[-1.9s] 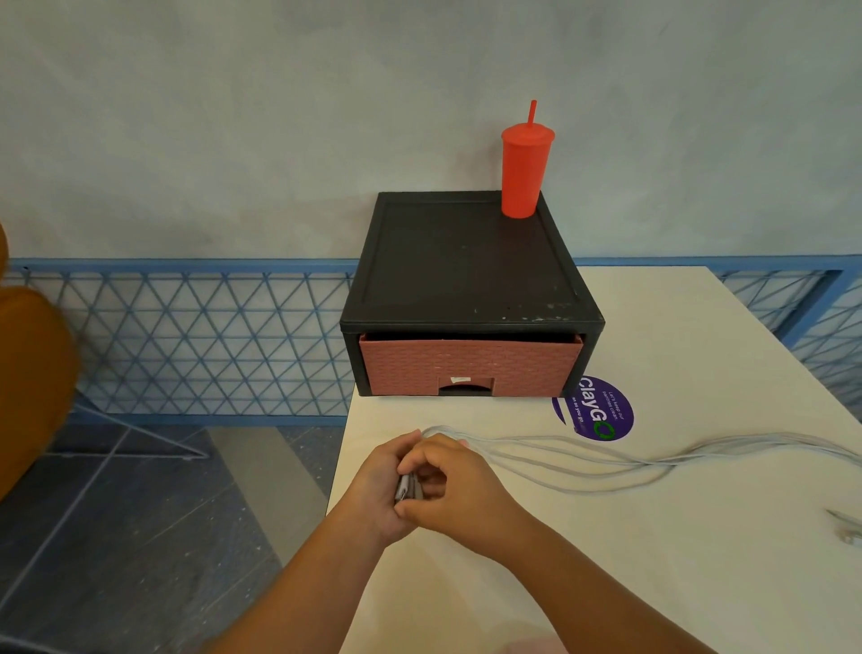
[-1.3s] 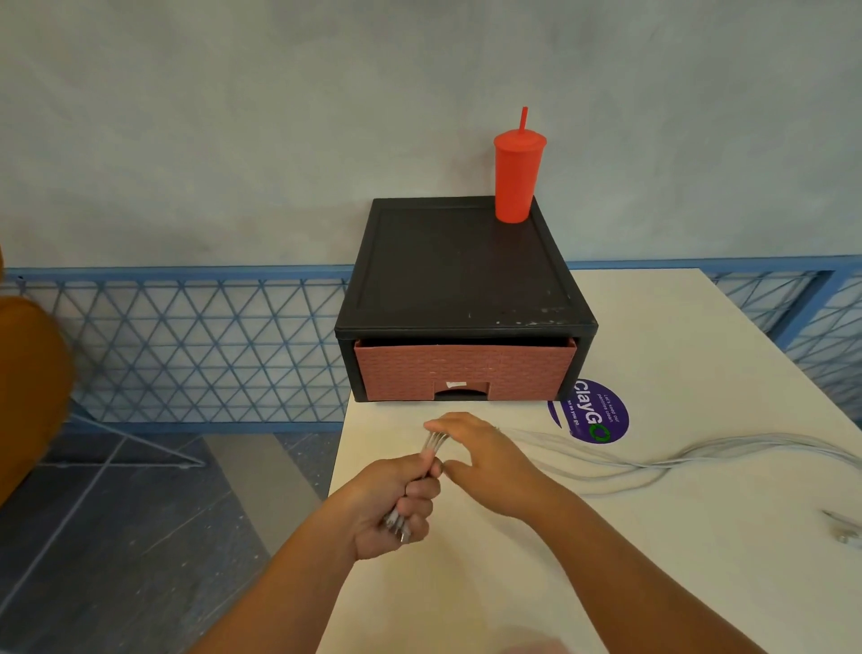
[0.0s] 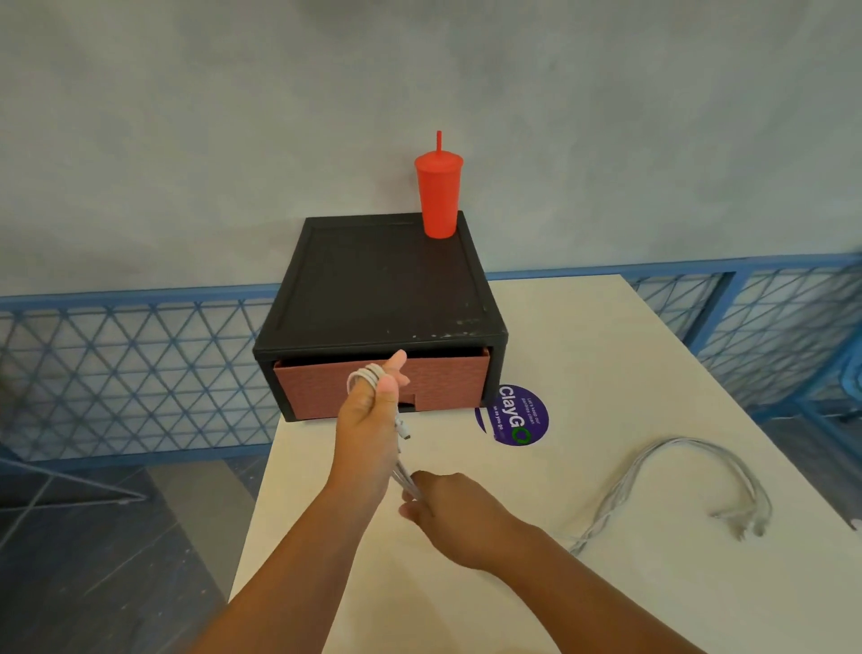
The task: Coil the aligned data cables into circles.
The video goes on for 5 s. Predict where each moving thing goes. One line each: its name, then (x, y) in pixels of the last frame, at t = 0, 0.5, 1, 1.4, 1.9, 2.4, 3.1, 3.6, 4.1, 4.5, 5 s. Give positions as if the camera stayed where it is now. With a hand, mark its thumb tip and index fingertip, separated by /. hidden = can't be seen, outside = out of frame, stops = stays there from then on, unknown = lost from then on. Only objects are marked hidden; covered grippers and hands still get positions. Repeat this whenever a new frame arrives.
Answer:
bundle of light grey data cables: (404, 480) (482, 468) (518, 489) (521, 483) (518, 477) (505, 483) (504, 470) (502, 418) (509, 420) (518, 428) (509, 432)
left hand: (388, 370)/(415, 368) (476, 421)/(475, 455) (544, 436)/(513, 479) (518, 413)/(505, 457) (506, 434)/(520, 427) (467, 455)/(479, 428) (472, 413)/(473, 420) (434, 417)/(455, 424) (507, 433)/(504, 418) (503, 413)/(522, 411) (496, 406)/(507, 395)
right hand: (398, 499)/(407, 496) (473, 475)/(470, 461) (487, 453)/(479, 440) (499, 416)/(486, 439) (496, 409)/(491, 428) (489, 427)/(491, 411) (505, 433)/(500, 406) (494, 430)/(507, 444) (496, 440)/(514, 460) (506, 408)/(517, 428) (514, 385)/(508, 386)

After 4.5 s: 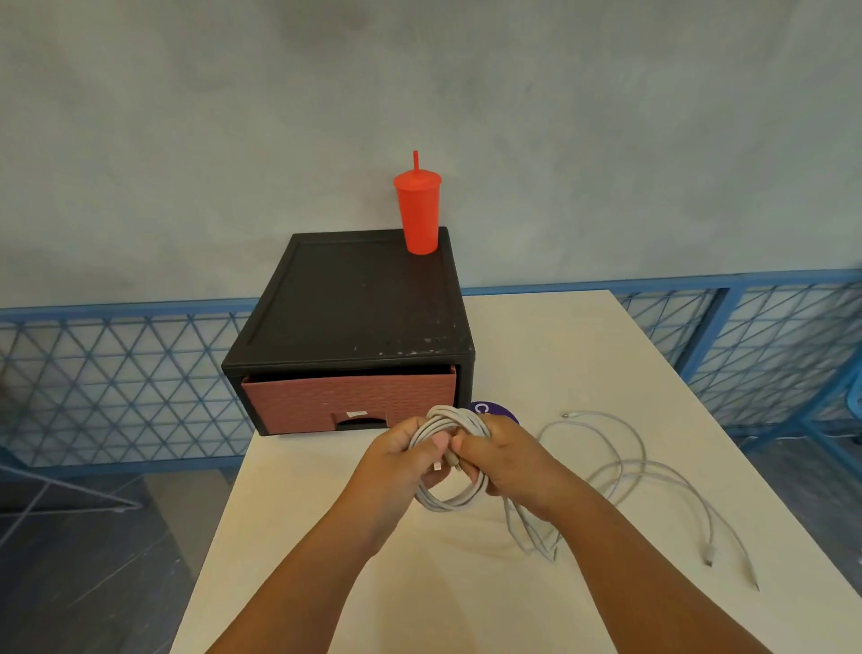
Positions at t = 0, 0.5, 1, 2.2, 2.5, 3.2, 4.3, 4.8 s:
bundle of light grey data cables: (455, 452) (448, 455) (443, 457) (443, 461) (437, 462) (422, 471) (433, 376) (358, 357)
left hand: (443, 436)/(461, 435) (435, 429)/(447, 417) (437, 441)/(453, 422) (438, 440)/(452, 452) (425, 429)/(436, 454) (431, 425)/(427, 468) (379, 339)/(442, 349) (304, 328)/(373, 323)
right hand: (445, 431)/(449, 452) (453, 407)/(452, 408) (457, 412)/(450, 402) (443, 416)/(436, 411) (438, 419)/(429, 406) (429, 438)/(435, 434) (516, 404)/(526, 435) (563, 446)/(562, 448)

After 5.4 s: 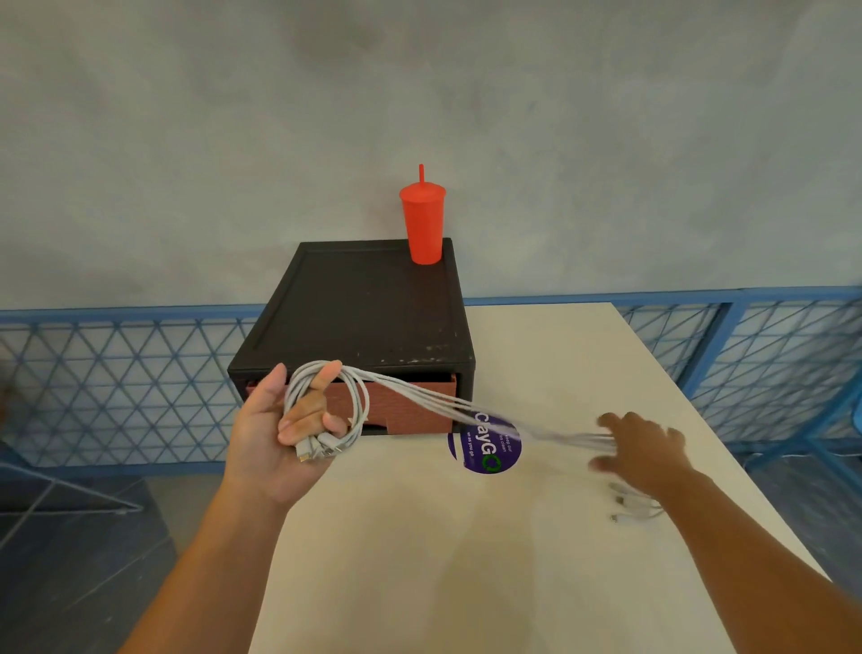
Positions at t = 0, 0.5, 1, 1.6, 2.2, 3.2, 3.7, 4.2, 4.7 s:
bundle of light grey data cables: (361, 398) (410, 418) (381, 418) (380, 454) (420, 483) (444, 424) (437, 418) (445, 423) (391, 357)
left hand: (308, 371)/(371, 373) (359, 372)/(411, 390) (348, 359)/(388, 353) (360, 397)/(382, 418) (441, 452)/(441, 478) (411, 354)/(422, 390) (399, 339)/(411, 382) (410, 356)/(406, 401) (321, 309)/(333, 347)
right hand: (594, 455)/(601, 424) (402, 393)/(388, 384) (407, 482)/(425, 505) (417, 458)/(428, 461) (404, 425)/(423, 440) (421, 361)/(422, 386) (420, 357)/(407, 364) (446, 368)/(453, 387) (474, 387)/(486, 408)

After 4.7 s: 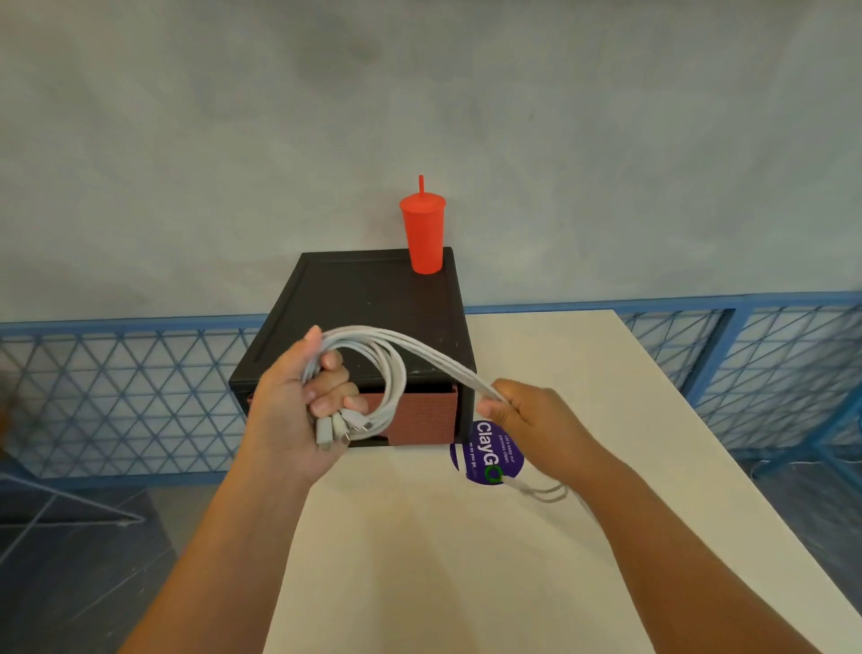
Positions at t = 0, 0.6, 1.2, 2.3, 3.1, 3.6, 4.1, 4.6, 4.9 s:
bundle of light grey data cables: (391, 371) (369, 386) (404, 443) (421, 428) (437, 428) (425, 435) (422, 455) (439, 429) (436, 429)
left hand: (320, 324)/(331, 363) (336, 324)/(342, 335) (414, 406)/(402, 431) (412, 406)/(436, 417) (394, 356)/(433, 425) (371, 347)/(406, 416) (414, 399)/(414, 439) (403, 357)/(428, 415) (391, 347)/(425, 405)
right hand: (474, 400)/(486, 421) (436, 531)/(445, 532) (409, 443)/(409, 440) (470, 390)/(471, 385) (470, 359)/(452, 370) (457, 394)/(449, 417) (482, 446)/(479, 409) (467, 389)/(446, 397) (466, 401)/(442, 403)

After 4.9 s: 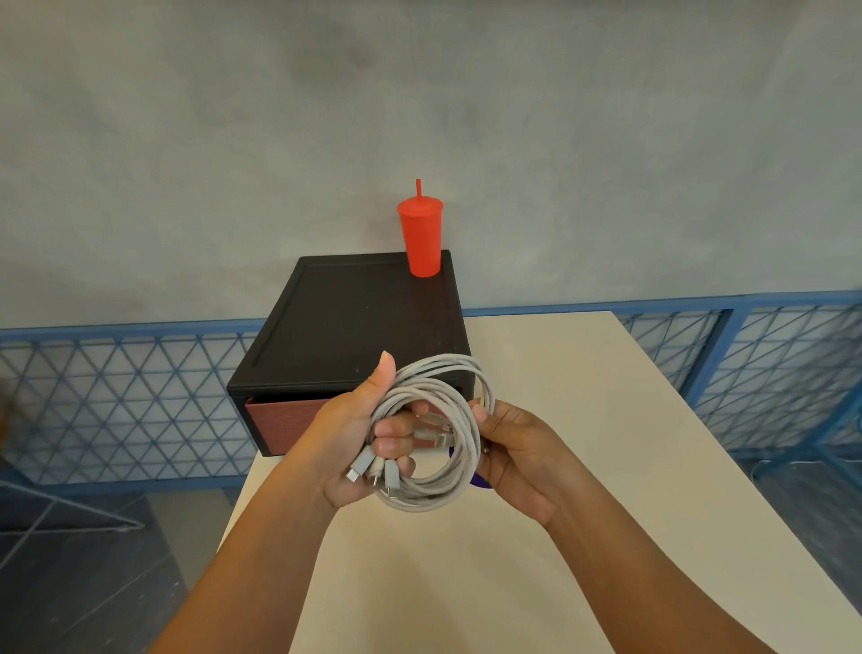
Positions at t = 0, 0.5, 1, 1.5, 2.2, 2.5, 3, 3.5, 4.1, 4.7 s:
bundle of light grey data cables: (434, 434) (437, 447) (444, 430) (460, 422) (405, 425) (428, 435) (464, 442) (460, 425) (460, 435) (478, 435)
left hand: (387, 352)/(422, 410) (438, 391)/(425, 452) (455, 377)/(461, 396) (495, 415)/(466, 409) (427, 406)/(396, 391) (438, 406)/(423, 413) (453, 395)/(459, 401) (449, 379)/(457, 387) (454, 386)/(472, 396) (458, 389)/(464, 414)
right hand: (463, 406)/(439, 408) (443, 427)/(417, 425) (431, 434)/(417, 423) (430, 437)/(423, 463) (498, 458)/(478, 454) (499, 370)/(496, 378) (473, 411)/(450, 408) (487, 431)/(460, 419) (483, 426)/(459, 408) (494, 418)/(466, 402)

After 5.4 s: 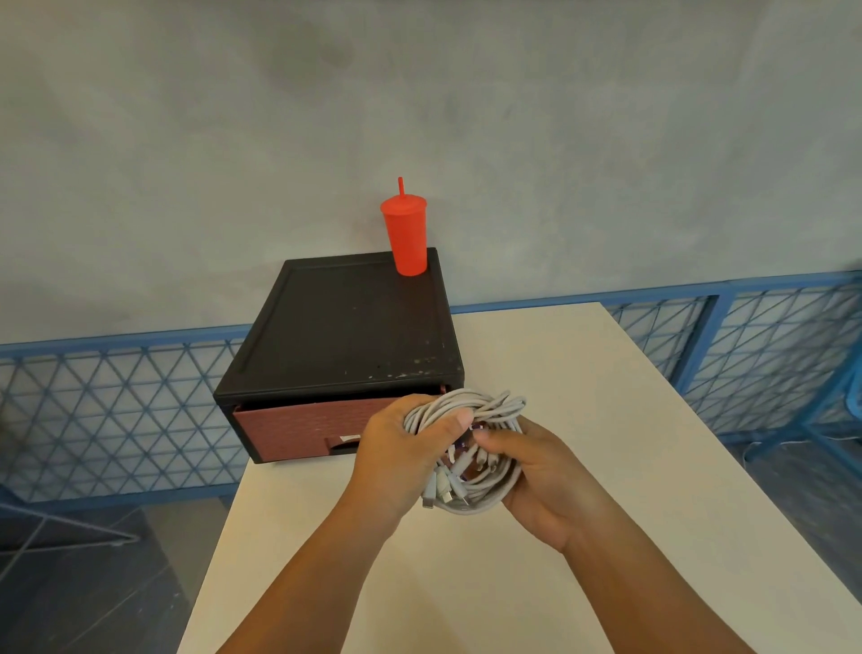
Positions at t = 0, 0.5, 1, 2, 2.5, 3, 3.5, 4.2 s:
bundle of light grey data cables: (467, 452) (477, 471) (531, 530) (543, 532) (547, 505) (543, 486) (559, 451) (573, 446)
left hand: (467, 409)/(466, 407) (471, 425)/(469, 434) (516, 501)/(515, 500) (521, 513)/(525, 507) (515, 489)/(524, 486) (528, 471)/(535, 475) (547, 427)/(536, 449) (531, 385)/(542, 431)
right hand: (464, 439)/(450, 410) (476, 450)/(463, 441) (538, 518)/(531, 502) (556, 504)/(560, 507) (568, 486)/(574, 498) (603, 443)/(595, 449) (584, 423)/(569, 437) (657, 425)/(616, 414)

